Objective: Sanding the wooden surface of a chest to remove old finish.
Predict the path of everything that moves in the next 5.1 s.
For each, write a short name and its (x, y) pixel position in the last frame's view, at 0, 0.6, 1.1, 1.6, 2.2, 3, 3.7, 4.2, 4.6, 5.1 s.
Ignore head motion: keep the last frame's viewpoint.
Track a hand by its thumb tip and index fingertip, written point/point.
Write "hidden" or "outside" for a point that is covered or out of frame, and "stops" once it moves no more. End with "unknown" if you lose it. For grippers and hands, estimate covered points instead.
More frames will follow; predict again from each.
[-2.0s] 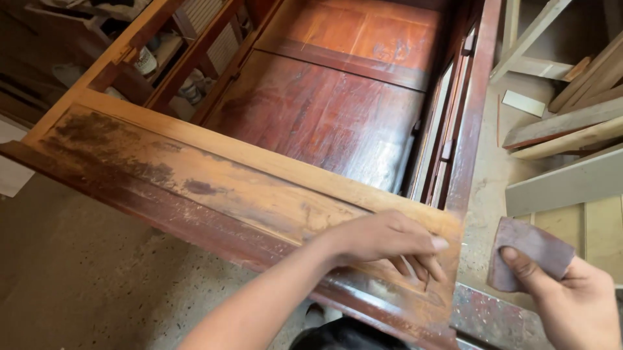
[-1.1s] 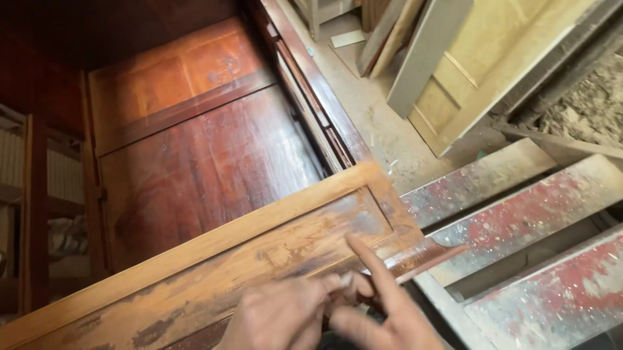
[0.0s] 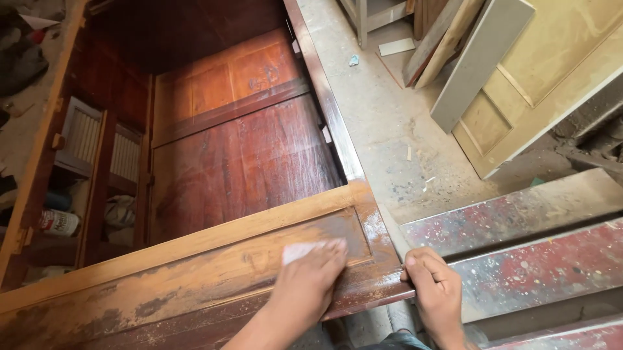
folded piece of sandpaper: (311, 253) (322, 232) (291, 245) (308, 228) (296, 246) (320, 235) (324, 231) (310, 230) (299, 238) (311, 232)
left hand: (332, 267)/(346, 243) (343, 248)/(353, 221) (316, 253)/(327, 234) (331, 246)/(340, 232) (326, 255)/(332, 245) (348, 246)/(350, 239) (354, 251)/(355, 243) (338, 259)/(348, 244) (335, 255)/(339, 240) (342, 252)/(350, 234)

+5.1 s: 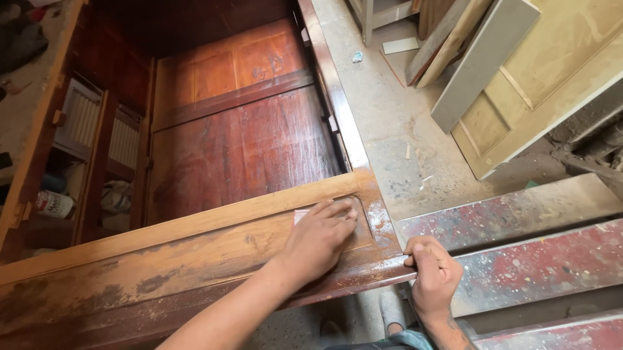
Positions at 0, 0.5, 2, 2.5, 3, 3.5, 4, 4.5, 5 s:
folded piece of sandpaper: (316, 215) (329, 231) (337, 205) (334, 232) (319, 216) (327, 221) (307, 231) (342, 222) (309, 230)
left hand: (346, 235)/(355, 218) (340, 246)/(352, 232) (350, 225)/(349, 223) (343, 249)/(351, 252) (340, 231)/(337, 237) (331, 242)/(349, 229) (326, 250)/(337, 237) (347, 239)/(356, 236) (330, 240)/(340, 228)

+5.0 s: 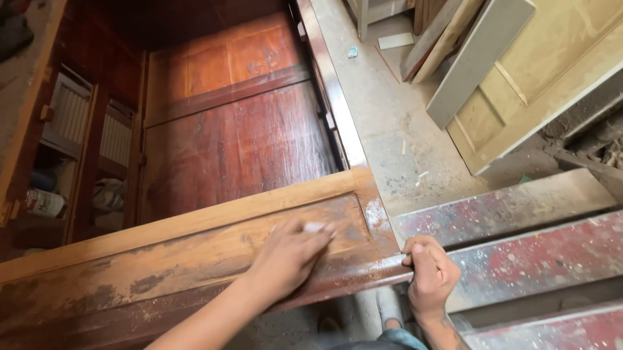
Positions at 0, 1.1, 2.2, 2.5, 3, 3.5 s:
folded piece of sandpaper: (309, 228) (294, 231) (323, 211) (339, 206) (309, 215) (303, 215)
left hand: (330, 239)/(340, 227) (315, 237)/(326, 224) (336, 228)/(348, 216) (348, 226)/(352, 227) (331, 230)/(339, 220) (324, 230)/(328, 231)

